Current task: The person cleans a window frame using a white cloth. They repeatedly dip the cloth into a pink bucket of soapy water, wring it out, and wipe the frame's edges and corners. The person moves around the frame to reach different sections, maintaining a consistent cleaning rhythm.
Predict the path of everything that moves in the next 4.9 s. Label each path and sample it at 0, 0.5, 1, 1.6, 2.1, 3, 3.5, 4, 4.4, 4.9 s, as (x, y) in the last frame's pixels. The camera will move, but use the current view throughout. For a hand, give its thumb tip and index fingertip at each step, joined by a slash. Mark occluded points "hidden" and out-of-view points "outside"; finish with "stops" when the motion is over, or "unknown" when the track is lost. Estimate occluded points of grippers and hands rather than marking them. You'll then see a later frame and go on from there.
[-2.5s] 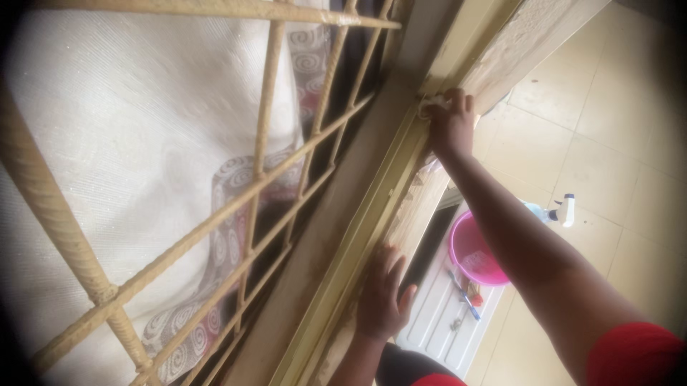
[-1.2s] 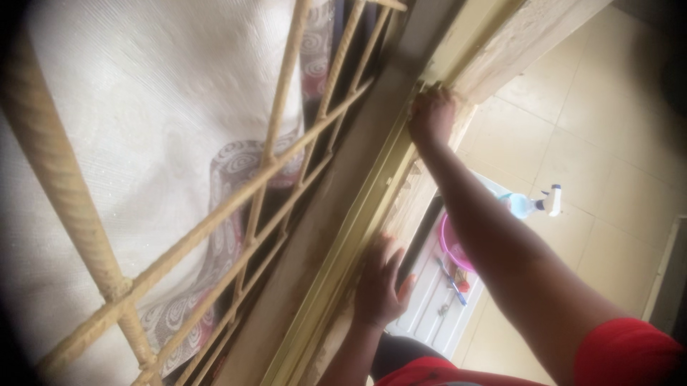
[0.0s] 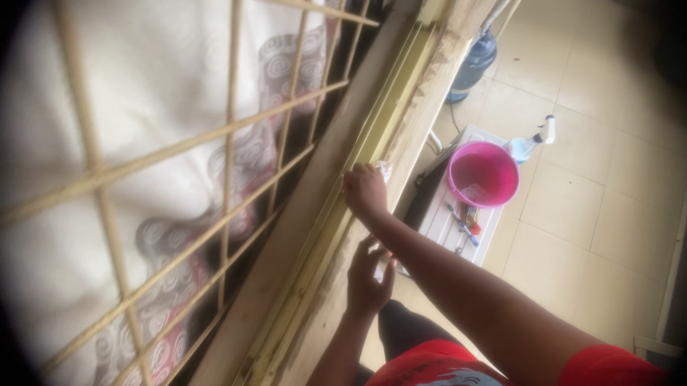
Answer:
white cloth: (382, 172) (353, 219) (322, 269) (345, 270) (457, 203) (484, 157) (490, 155) (482, 167) (481, 163) (490, 161)
left hand: (390, 258)/(389, 248) (326, 288)/(323, 284) (257, 315)/(257, 313) (297, 310)/(294, 300) (367, 283)/(368, 272) (505, 196)/(499, 191) (471, 167)/(480, 168) (462, 171)/(456, 176) (462, 164)/(458, 174) (471, 154)/(472, 159)
right hand: (351, 180)/(350, 190) (315, 230)/(318, 240) (287, 288)/(286, 294) (350, 260)/(347, 251) (466, 196)/(467, 184) (476, 176)/(469, 160) (495, 174)/(487, 173) (497, 166)/(490, 154) (488, 156)/(488, 155) (495, 155)/(491, 151)

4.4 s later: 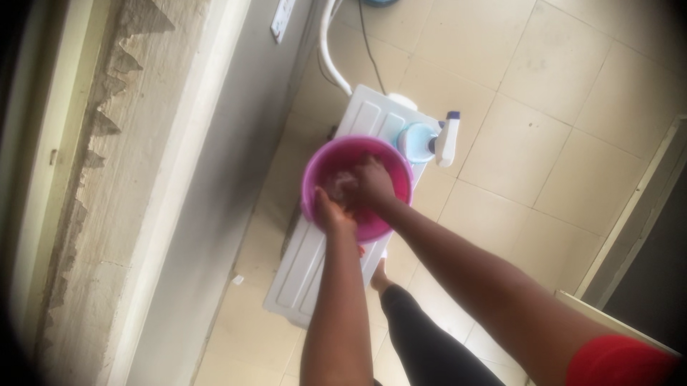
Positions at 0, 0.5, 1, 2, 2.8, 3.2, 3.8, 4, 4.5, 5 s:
white cloth: (343, 186) (344, 191) (338, 183) (359, 199) hidden hidden (251, 337) outside outside (39, 316)
left hand: (317, 189)/(326, 192) (327, 175)/(340, 173) (321, 182)/(319, 181) (374, 212)/(370, 205) (360, 199)/(357, 205) (359, 201)/(360, 205) (229, 351)/(246, 326) outside outside outside/(72, 374)
right hand: (342, 185)/(347, 178) (333, 198)/(334, 186) (335, 182)/(331, 176) (345, 195)/(333, 183) (333, 159)/(330, 172) (338, 162)/(336, 169) (253, 349)/(261, 322) outside outside outside/(43, 276)

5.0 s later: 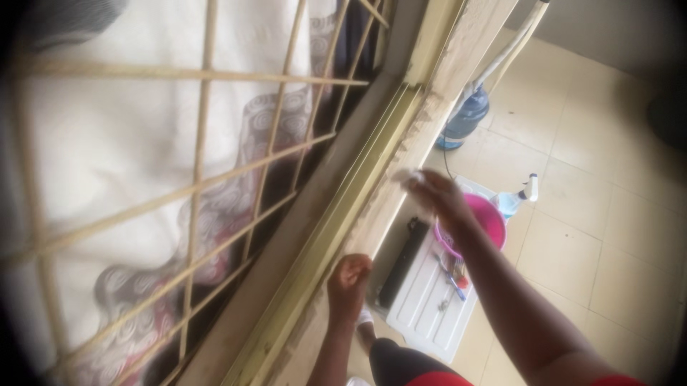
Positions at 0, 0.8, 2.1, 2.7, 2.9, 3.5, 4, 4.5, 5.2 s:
white cloth: (414, 191) (409, 134) (406, 117) (408, 109) (403, 111) (403, 118) (408, 156) (401, 146) (401, 133)
left hand: (369, 263)/(367, 261) (379, 258)/(372, 247) (387, 194)/(394, 186) (387, 194)/(392, 187) (386, 195)/(393, 187) (385, 193)/(393, 186) (385, 194)/(390, 189) stops
right hand: (415, 185)/(410, 177) (417, 113)/(414, 113) (404, 124)/(403, 117) (411, 111)/(412, 109) (414, 104)/(411, 106) (397, 116)/(399, 107) (400, 131)/(400, 126) (415, 114)/(420, 111) (405, 117)/(408, 114)

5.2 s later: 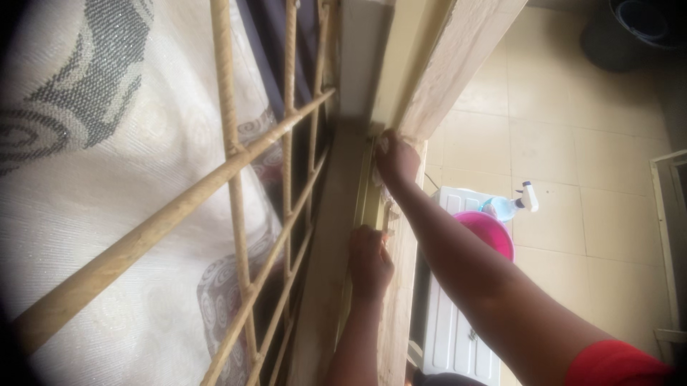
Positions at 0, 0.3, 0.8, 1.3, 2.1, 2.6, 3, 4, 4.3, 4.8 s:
white cloth: (379, 161) (380, 155) (377, 160) (386, 175) (391, 174) (389, 178) (392, 176) (406, 172) (406, 168) (372, 162)
right hand: (379, 143)/(382, 139) (386, 138)/(392, 133) (376, 144)/(382, 134) (379, 149)/(380, 137) (381, 142)/(390, 140) (375, 136)/(385, 145) (382, 136)/(388, 146) (409, 148)/(404, 148) (409, 143)/(416, 142) (376, 173)/(372, 167)

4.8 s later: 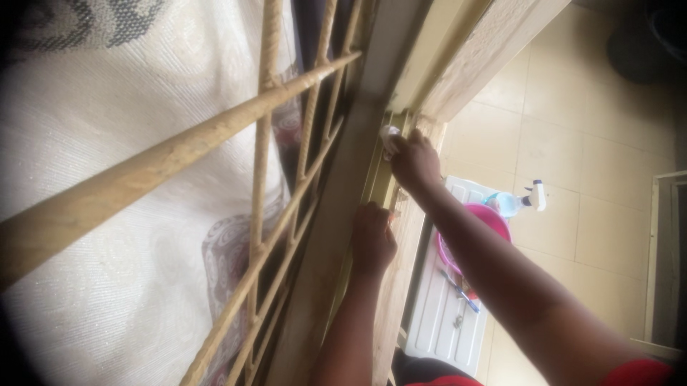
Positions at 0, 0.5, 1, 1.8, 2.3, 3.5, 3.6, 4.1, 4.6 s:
white cloth: (391, 137) (396, 129) (388, 125) (383, 125) (384, 124) (391, 133) (390, 130) hidden hidden
right hand: (394, 149)/(389, 143) (405, 117)/(417, 131) (389, 123)/(385, 117) (383, 124)/(376, 117) (378, 127)/(377, 113) (391, 130)/(390, 135) (398, 124)/(391, 107) (389, 135)/(405, 119) (386, 133)/(400, 127)

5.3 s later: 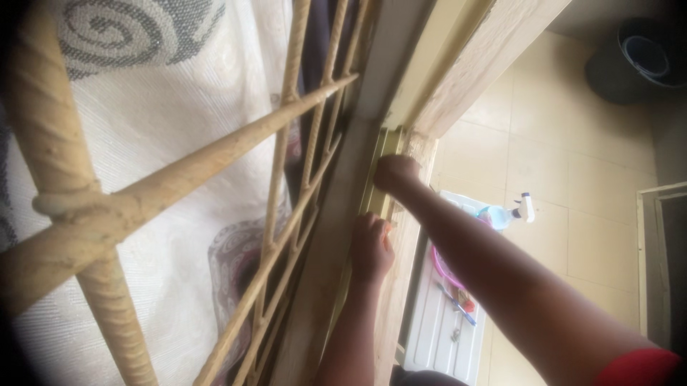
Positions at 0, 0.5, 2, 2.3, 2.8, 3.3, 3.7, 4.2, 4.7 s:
white cloth: hidden hidden (397, 151) (398, 148) (385, 193) (398, 176) (412, 164) (402, 142) (380, 164)
left hand: (383, 232)/(386, 230) (381, 232)/(385, 231) (390, 229)/(391, 229) (388, 231)/(392, 230) (390, 222)/(392, 217) (385, 229)/(389, 225) (382, 235)/(387, 231) (377, 224)/(384, 214) (318, 334)/(308, 327)
right hand: (385, 173)/(393, 178) (387, 154)/(396, 154) (399, 153)/(402, 141) (398, 154)/(398, 138) (381, 195)/(381, 190) (395, 167)/(394, 156) (411, 157)/(409, 156) (398, 147)/(399, 135) (384, 169)/(382, 167)

